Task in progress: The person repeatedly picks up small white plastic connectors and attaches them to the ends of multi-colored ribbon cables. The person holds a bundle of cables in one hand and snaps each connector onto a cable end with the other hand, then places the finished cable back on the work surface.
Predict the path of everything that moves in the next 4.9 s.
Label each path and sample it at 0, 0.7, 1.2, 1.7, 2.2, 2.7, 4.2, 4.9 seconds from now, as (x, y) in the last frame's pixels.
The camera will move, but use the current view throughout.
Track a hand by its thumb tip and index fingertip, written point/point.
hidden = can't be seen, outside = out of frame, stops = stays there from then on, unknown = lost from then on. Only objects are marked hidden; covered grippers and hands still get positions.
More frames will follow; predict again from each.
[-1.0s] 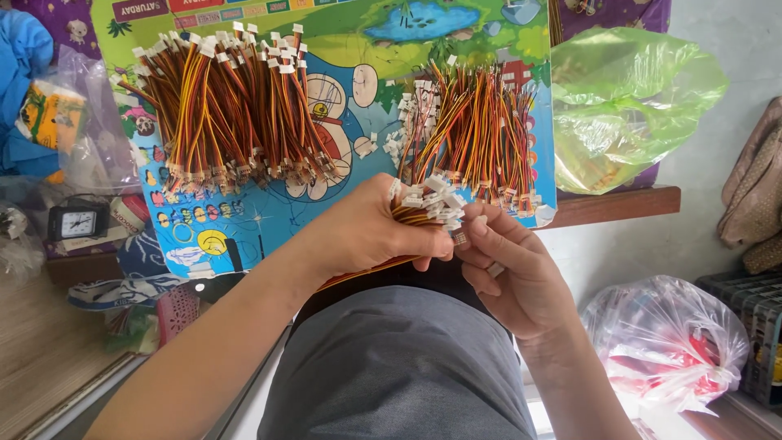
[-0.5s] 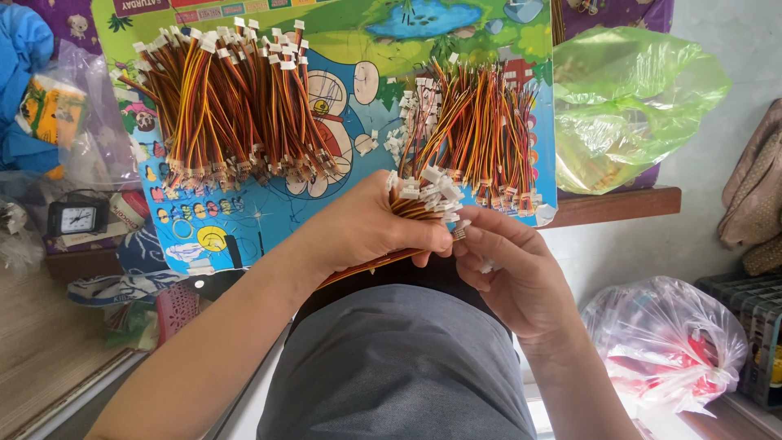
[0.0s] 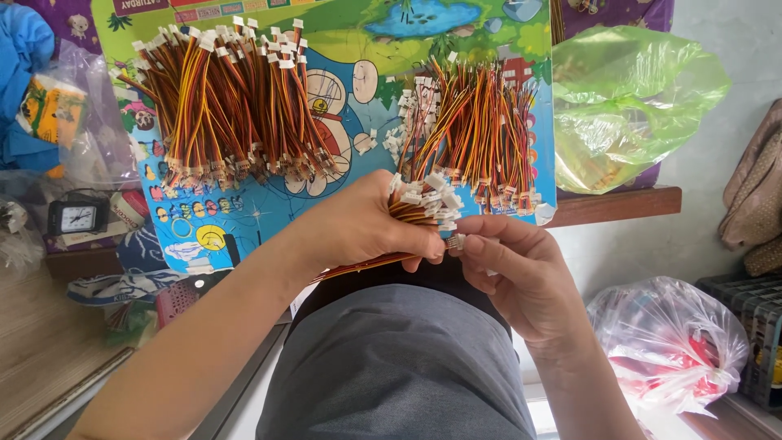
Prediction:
bundle of colored cables with white connectors: (415, 208) (426, 210) (425, 205) (424, 201) (419, 213) (420, 205) (417, 223) (395, 188)
left hand: (440, 263)/(429, 260) (429, 259)/(419, 259) (428, 261)/(417, 256) (423, 248)/(411, 248) (424, 239)/(407, 255) (424, 236)/(401, 247) (412, 238)/(405, 241) (428, 204)/(405, 216)
right hand: (468, 246)/(458, 226) (458, 253)/(458, 238) (457, 250)/(454, 236) (451, 248)/(453, 236) (449, 237)/(456, 230) (439, 236)/(443, 228) (433, 234)/(441, 230) (477, 195)/(481, 202)

